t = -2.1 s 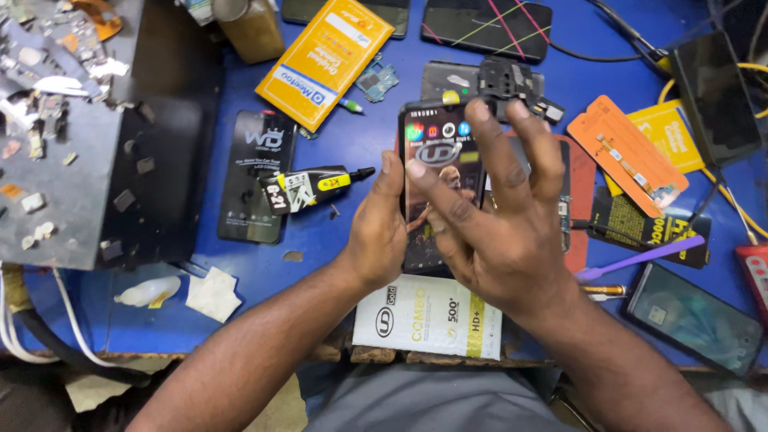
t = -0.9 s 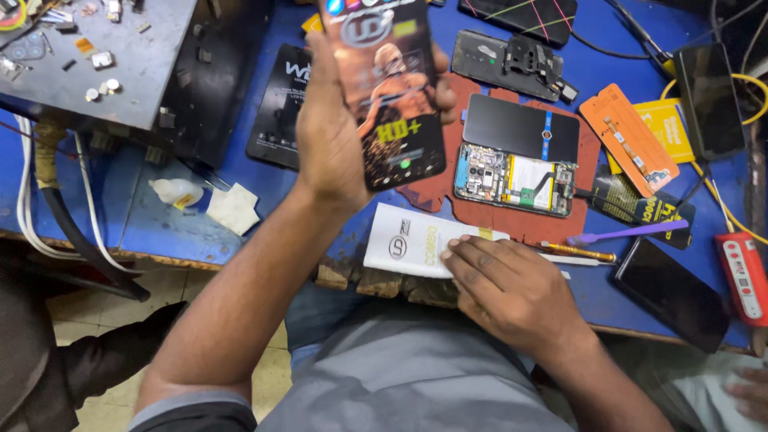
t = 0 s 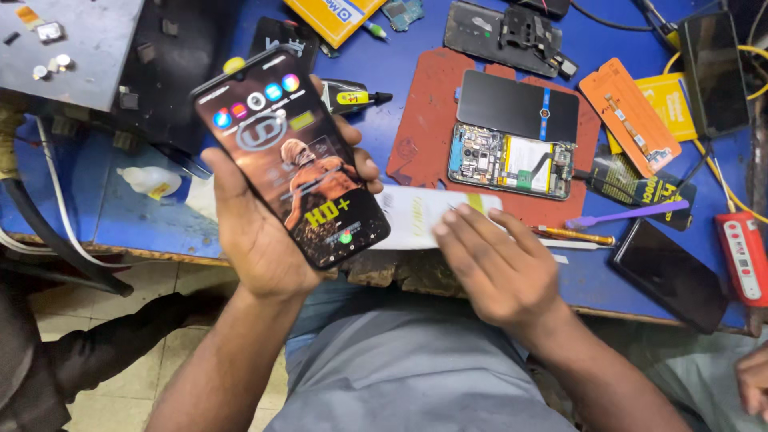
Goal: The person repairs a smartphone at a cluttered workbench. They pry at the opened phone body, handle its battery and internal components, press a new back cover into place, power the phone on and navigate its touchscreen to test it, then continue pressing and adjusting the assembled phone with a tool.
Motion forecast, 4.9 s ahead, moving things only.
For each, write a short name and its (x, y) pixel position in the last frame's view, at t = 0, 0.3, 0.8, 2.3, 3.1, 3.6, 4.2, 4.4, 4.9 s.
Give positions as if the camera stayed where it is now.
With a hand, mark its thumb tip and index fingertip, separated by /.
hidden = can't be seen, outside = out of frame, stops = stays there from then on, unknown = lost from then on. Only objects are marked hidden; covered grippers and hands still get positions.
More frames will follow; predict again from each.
smartphone display panel: (290, 158) (301, 187) (506, 196) (548, 206) (574, 256) (549, 212) (538, 217) (517, 213) (517, 213)
smartphone body with exposed frame: hidden hidden (472, 204) (392, 193) (392, 193) (392, 193) (392, 193) (392, 193) (404, 205)
white display packaging sleeve: (426, 218) (414, 199) (417, 176) stops
left hand: (195, 158)/(310, 123) (243, 216)/(341, 150) (470, 273)/(455, 148) (507, 272)/(544, 236) (571, 257)/(605, 225) (532, 207)/(545, 181) (422, 356)/(450, 343) (425, 355)/(449, 343) (402, 255)/(415, 185)
right hand: (458, 248)/(445, 224) (421, 255)/(423, 210) (439, 265)/(461, 207) (479, 250)/(530, 173) (477, 262)/(488, 216) (475, 255)/(507, 189) (555, 267)/(597, 189) (608, 261)/(643, 204) (617, 249)/(655, 207)

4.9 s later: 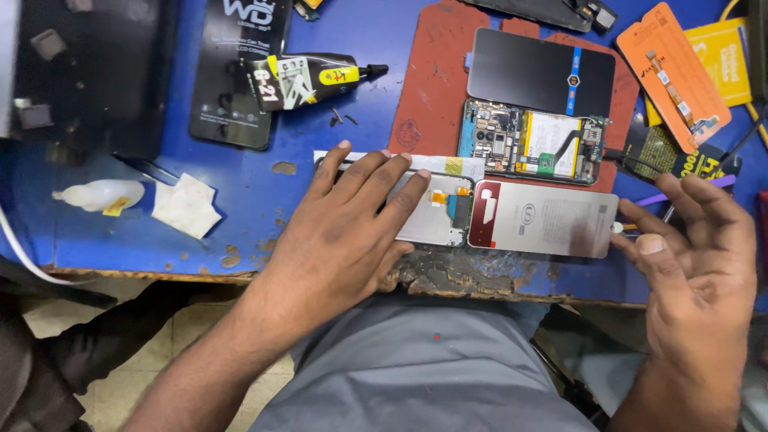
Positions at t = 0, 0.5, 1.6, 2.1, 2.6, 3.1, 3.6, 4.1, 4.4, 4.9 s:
black and yellow glue tube: (302, 80) (302, 80) (444, 282) (470, 201) (401, 199) (403, 198) (402, 198) (406, 199) (410, 201) (419, 205)
small black glue cap: (377, 71) (377, 71) (396, 293) hidden hidden hidden hidden hidden hidden hidden
left hand: (406, 252)/(418, 175) (376, 206)/(375, 127) (407, 317)/(385, 284) (357, 266)/(330, 250) (379, 246)/(379, 236) (379, 246)/(378, 236) (377, 246)/(376, 236) (378, 245)/(375, 235) stops
right hand: (645, 237)/(692, 188) (524, 269)/(555, 207) (465, 282)/(480, 262) (469, 210)/(484, 189) (422, 200)/(414, 176) (421, 199)/(415, 175) (420, 196)/(415, 174) (429, 200)/(421, 175) (436, 204)/(425, 176) (447, 209)/(434, 178)

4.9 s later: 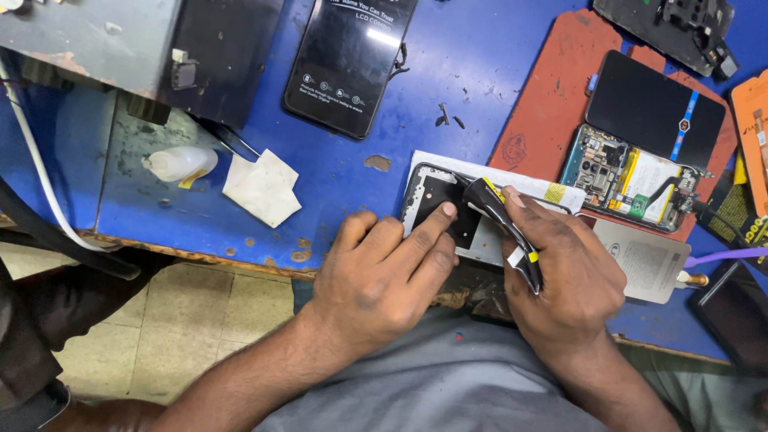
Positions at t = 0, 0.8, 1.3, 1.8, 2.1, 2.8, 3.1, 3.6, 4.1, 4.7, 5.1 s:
black and yellow glue tube: (505, 227) (534, 238) (558, 247) (581, 253) (593, 257) (604, 263) (594, 263) (559, 235) (478, 215) (477, 219) (476, 227)
left hand: (446, 254)/(438, 242) (445, 252)/(433, 239) (442, 255)/(433, 238) (439, 256)/(430, 237) (439, 255)/(429, 238) (440, 255)/(430, 237) (442, 255)/(433, 238) (436, 253)/(437, 240) (401, 255)/(399, 237) stops
right hand: (514, 229)/(517, 198) (544, 246)/(550, 208) (570, 255)/(576, 216) (588, 274)/(600, 228) (603, 265)/(610, 233) (601, 290)/(624, 239) (589, 297)/(615, 247) (538, 228)/(558, 206) (484, 215)/(486, 186) (484, 218)/(484, 188) (481, 226)/(483, 197)

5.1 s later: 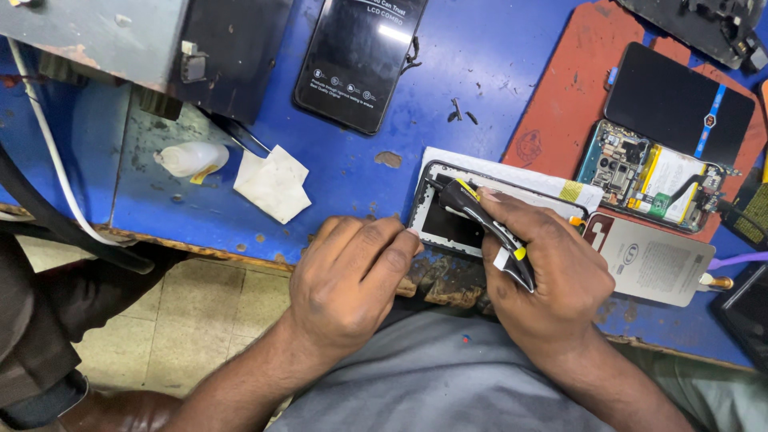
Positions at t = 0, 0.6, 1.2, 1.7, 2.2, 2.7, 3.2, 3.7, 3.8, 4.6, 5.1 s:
black and yellow glue tube: (488, 226) (488, 235) (493, 242) (487, 250) (484, 254) (482, 255) (482, 262) (481, 264) (480, 265) (490, 265) (514, 261)
left hand: (413, 249)/(409, 233) (414, 249)/(410, 231) (412, 247)/(408, 233) (408, 248)/(404, 234) (409, 249)/(405, 236) (409, 247)/(406, 235) (407, 248)/(404, 237) (428, 259)/(426, 229) (435, 250)/(436, 220) (433, 231)/(433, 219) (433, 228)/(429, 220)
right hand: (494, 225)/(496, 194) (491, 238)/(491, 205) (497, 246)/(496, 213) (492, 253)/(487, 221) (490, 256)/(486, 223) (489, 258)/(484, 226) (486, 265)/(482, 230) (485, 265)/(479, 234) (483, 270)/(477, 237) (495, 271)/(482, 238) (522, 276)/(502, 237)

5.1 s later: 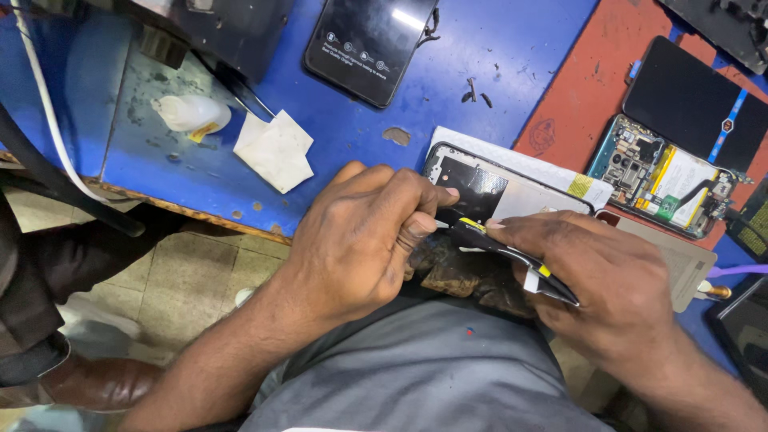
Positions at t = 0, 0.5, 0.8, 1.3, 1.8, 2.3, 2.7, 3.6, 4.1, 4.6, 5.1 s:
smartphone display panel: (666, 258) (666, 258) (666, 258) (666, 258) (666, 258) (666, 258) (666, 258) (734, 299) outside (546, 212) (537, 212)
smartphone body with exposed frame: (505, 198) (504, 201) (501, 203) (497, 209) (493, 208) (493, 209) (493, 208) (563, 241) stops
black and yellow glue tube: (514, 254) (542, 267) (561, 276) (589, 295) (612, 304) (579, 277) (688, 276) outside outside (633, 286) (617, 272)
left hand: (436, 212)/(432, 204) (428, 215)/(437, 200) (424, 215)/(418, 214) (422, 213)/(405, 214) (418, 212)/(397, 214) (417, 207)/(398, 213) (422, 222)/(398, 213) (593, 277)/(651, 233) (572, 300)/(630, 195) (525, 288)/(529, 164) (538, 289)/(533, 153)
right hand: (520, 270)/(504, 228) (565, 297)/(533, 239) (588, 315)/(553, 250) (614, 342)/(575, 264) (634, 338)/(597, 273) (636, 315)/(589, 264) (690, 311)/(659, 265) (745, 315)/outside (767, 324)/outside (647, 285)/(650, 262) (638, 273)/(638, 250)

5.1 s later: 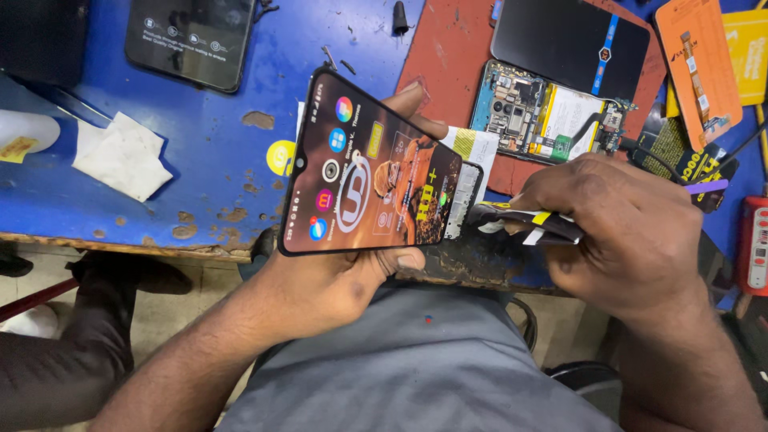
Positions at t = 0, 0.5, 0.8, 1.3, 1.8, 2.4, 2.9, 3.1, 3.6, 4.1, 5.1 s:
smartphone display panel: (366, 174) (364, 174) (364, 175) (363, 176) (365, 175) (366, 176) (365, 176) (365, 176) (365, 179) (374, 182) (333, 190)
black and yellow glue tube: (528, 222) (528, 219) (530, 219) (531, 205) (536, 183) (538, 187) (544, 166) (546, 159) (627, 117) (666, 129) outside
left hand: (438, 254)/(407, 115) (434, 254)/(417, 135) (430, 251)/(414, 129) (430, 248)/(398, 121) (432, 248)/(399, 118) (430, 251)/(394, 123) (431, 250)/(400, 125) (429, 250)/(406, 134) (425, 249)/(397, 125) (422, 249)/(394, 104) (393, 254)/(358, 110)
right hand: (551, 219)/(538, 196) (547, 210)/(539, 198) (538, 207)/(537, 196) (543, 193)/(533, 184) (551, 174)/(539, 162) (554, 185)/(535, 170) (519, 161)/(545, 145) (514, 160)/(543, 139) (584, 123)/(630, 105) (657, 123)/(717, 90) (531, 126)/(505, 112)

